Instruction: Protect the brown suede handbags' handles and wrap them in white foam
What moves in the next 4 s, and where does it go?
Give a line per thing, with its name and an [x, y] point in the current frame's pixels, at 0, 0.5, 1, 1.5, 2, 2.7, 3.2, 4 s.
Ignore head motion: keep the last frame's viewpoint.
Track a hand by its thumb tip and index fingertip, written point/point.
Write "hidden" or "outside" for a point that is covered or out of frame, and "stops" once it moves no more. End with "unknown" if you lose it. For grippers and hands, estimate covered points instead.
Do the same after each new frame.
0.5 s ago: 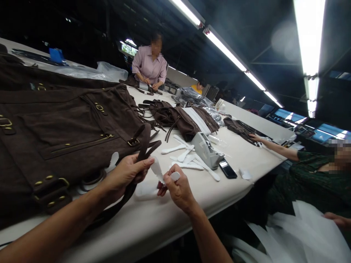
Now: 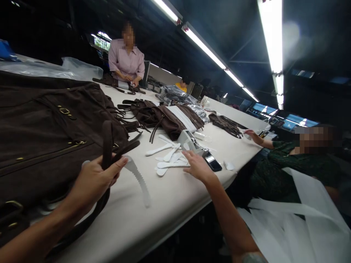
brown suede handbag: [38, 146] outside outside outside outside outside outside outside
white foam tie strip: [137, 175] [155, 206] [156, 193] [157, 194] [143, 183] [140, 181] [141, 181] [145, 184]
left hand: [133, 158]/[122, 165] [144, 174]/[140, 180] [148, 180]/[152, 198] [146, 178]/[150, 182] [139, 188]/[148, 192] [140, 178]/[138, 183] [139, 179]/[139, 184] [146, 180]/[143, 184]
right hand: [186, 165]/[183, 154] [144, 182]/[141, 188] [138, 182]/[143, 185] [145, 184]/[145, 186] [148, 196]/[142, 183] [142, 183]/[143, 187] [139, 184]/[145, 193] [142, 184]/[146, 186]

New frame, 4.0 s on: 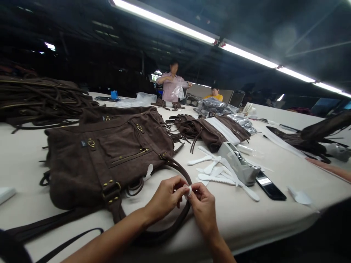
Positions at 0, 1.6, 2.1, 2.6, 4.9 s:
brown suede handbag: [110, 153] [120, 159] [123, 157] [111, 155] [120, 141]
white foam tie strip: [189, 191] [189, 191] [190, 185] [187, 196] [187, 182]
left hand: [191, 188]/[188, 191] [186, 173]/[180, 181] [185, 178]/[182, 186] [156, 244]/[162, 221] [97, 181]/[120, 162]
right hand: [187, 190]/[189, 193] [199, 189]/[200, 207] [196, 185]/[199, 203] [191, 206]/[195, 180] unknown

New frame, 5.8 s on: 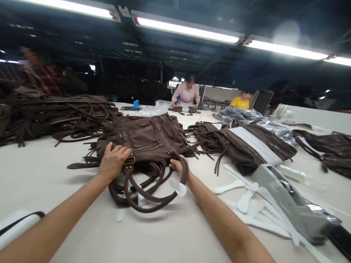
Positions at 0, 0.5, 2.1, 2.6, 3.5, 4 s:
brown suede handbag: [144, 140] [142, 141] [133, 114] outside outside outside
white foam tie strip: [179, 188] [176, 183] [198, 85] hidden [167, 136] [134, 168]
left hand: [125, 155]/[133, 154] [120, 167]/[132, 154] [103, 69]/[104, 79] unknown

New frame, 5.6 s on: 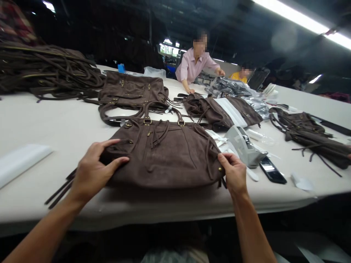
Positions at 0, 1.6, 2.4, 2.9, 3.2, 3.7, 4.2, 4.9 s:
brown suede handbag: [165, 155] [150, 152] [161, 149] [166, 144] [163, 147] [164, 149] [160, 149] [152, 151]
left hand: [126, 153]/[116, 137] [86, 145]/[79, 136] [143, 149]/[141, 145] [133, 156]/[138, 158] [125, 165]/[143, 161] [130, 168]/[147, 153] [136, 163]/[153, 154] [176, 181]/[191, 165]
right hand: [218, 154]/[218, 155] [178, 168]/[184, 166] [185, 159]/[188, 147] [207, 153]/[202, 152] [214, 164]/[203, 156] [201, 171]/[201, 155] [201, 161]/[199, 164] [197, 195]/[203, 176]

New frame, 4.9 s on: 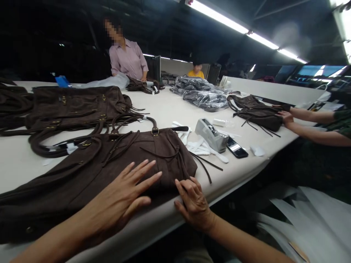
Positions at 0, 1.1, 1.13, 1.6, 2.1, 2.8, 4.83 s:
brown suede handbag: [110, 175] [101, 177] [101, 177] [101, 178] [98, 178] [113, 177] [112, 172]
left hand: [147, 198]/[160, 174] [167, 177]/[169, 158] [167, 177]/[170, 158] unknown
right hand: [178, 201]/[176, 180] [183, 160]/[187, 163] [184, 160]/[187, 163] [175, 160]/[181, 158] [173, 156]/[176, 161] [190, 173]/[192, 169] [170, 139]/[168, 137]

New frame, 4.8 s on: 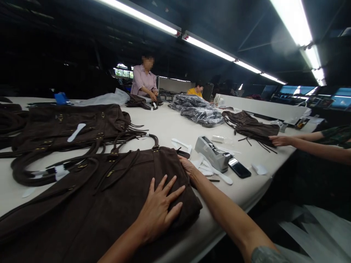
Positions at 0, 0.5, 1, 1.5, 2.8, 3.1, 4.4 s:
brown suede handbag: [107, 205] [110, 201] [111, 200] [109, 201] [113, 200] [118, 201] [110, 212]
right hand: [172, 160]/[169, 157] [166, 156]/[169, 153] [167, 157]/[171, 153] [177, 157]/[173, 151] [184, 162]/[183, 159] [174, 169]/[173, 179] [171, 176]/[171, 175]

